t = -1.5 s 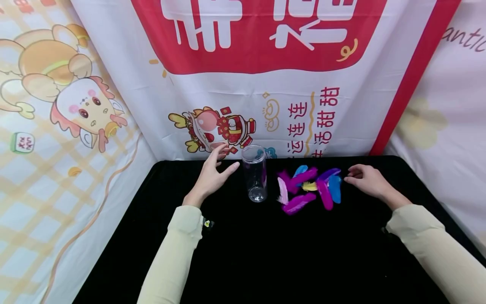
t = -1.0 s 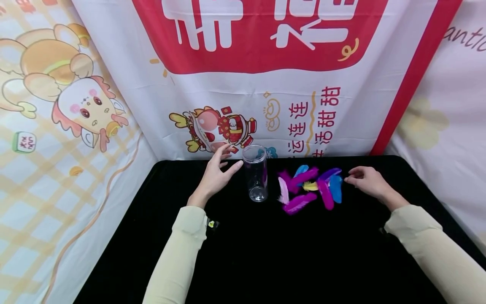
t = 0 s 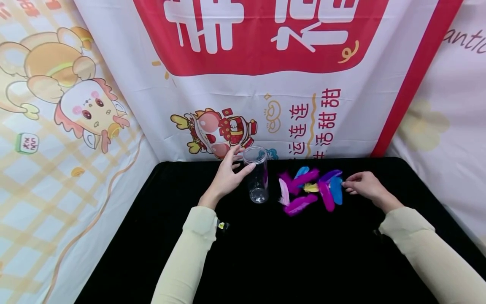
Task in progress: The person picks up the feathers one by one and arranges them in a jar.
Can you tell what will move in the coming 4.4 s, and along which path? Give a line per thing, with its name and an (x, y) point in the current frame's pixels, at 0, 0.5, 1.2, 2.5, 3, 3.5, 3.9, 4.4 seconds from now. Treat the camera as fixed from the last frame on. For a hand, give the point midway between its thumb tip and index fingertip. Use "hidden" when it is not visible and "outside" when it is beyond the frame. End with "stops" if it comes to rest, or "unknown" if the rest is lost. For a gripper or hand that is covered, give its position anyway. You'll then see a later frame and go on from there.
left hand: (243, 153) (247, 154) (251, 155) stops

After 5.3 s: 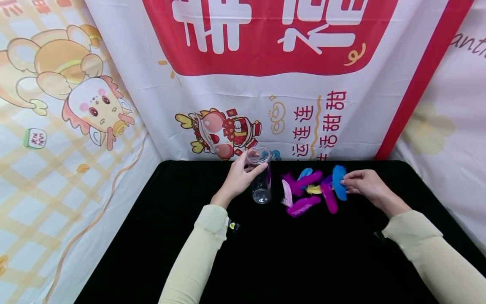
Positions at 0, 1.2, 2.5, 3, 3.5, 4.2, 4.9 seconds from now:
large blue feather: (339, 182) (334, 178) (330, 174) (328, 172) (327, 169) (324, 167) (321, 164)
right hand: (337, 180) (332, 176) (329, 172) (328, 169) (327, 168) (324, 166) (320, 164)

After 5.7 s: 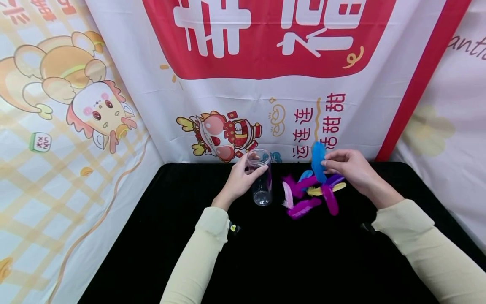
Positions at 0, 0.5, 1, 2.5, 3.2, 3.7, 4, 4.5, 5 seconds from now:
large blue feather: (318, 162) (315, 159) (312, 156) (301, 151) (296, 150) (291, 149) (287, 149) (281, 149) (277, 148)
right hand: (318, 162) (316, 159) (313, 157) (301, 153) (296, 152) (291, 151) (287, 150) (281, 150) (276, 150)

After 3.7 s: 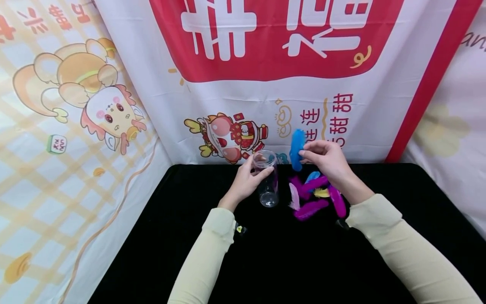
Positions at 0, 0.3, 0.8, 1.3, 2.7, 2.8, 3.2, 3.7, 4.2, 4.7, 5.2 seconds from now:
large blue feather: (297, 150) (293, 150) (287, 150) (283, 149) (274, 138) (273, 138) (272, 143) (271, 145) (268, 147) (265, 149) (268, 194)
right hand: (296, 152) (292, 151) (286, 151) (282, 150) (273, 141) (272, 141) (271, 145) (271, 149) (269, 152) stops

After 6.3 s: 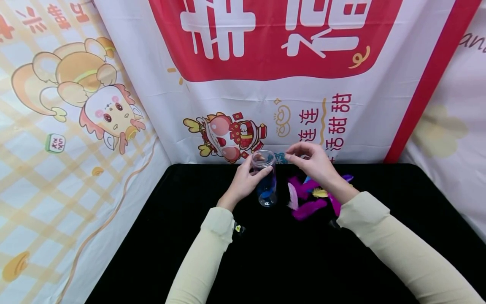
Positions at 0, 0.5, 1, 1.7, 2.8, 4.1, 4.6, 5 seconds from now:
right hand: (281, 154) (286, 157) (289, 161) (290, 173) (292, 185) (289, 193) stops

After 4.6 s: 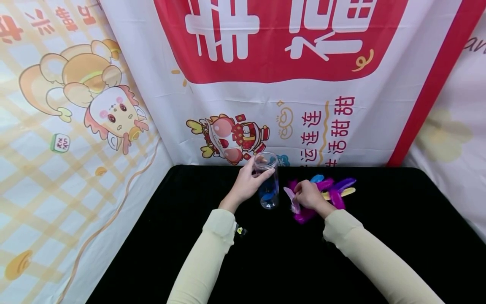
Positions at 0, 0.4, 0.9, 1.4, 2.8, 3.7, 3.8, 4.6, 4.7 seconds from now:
light pink feather: (293, 199) (292, 199) (291, 195) (291, 190) (292, 183) (292, 178) stops
right hand: (291, 196) (290, 197) (288, 192) (289, 186) (289, 179) (291, 171) stops

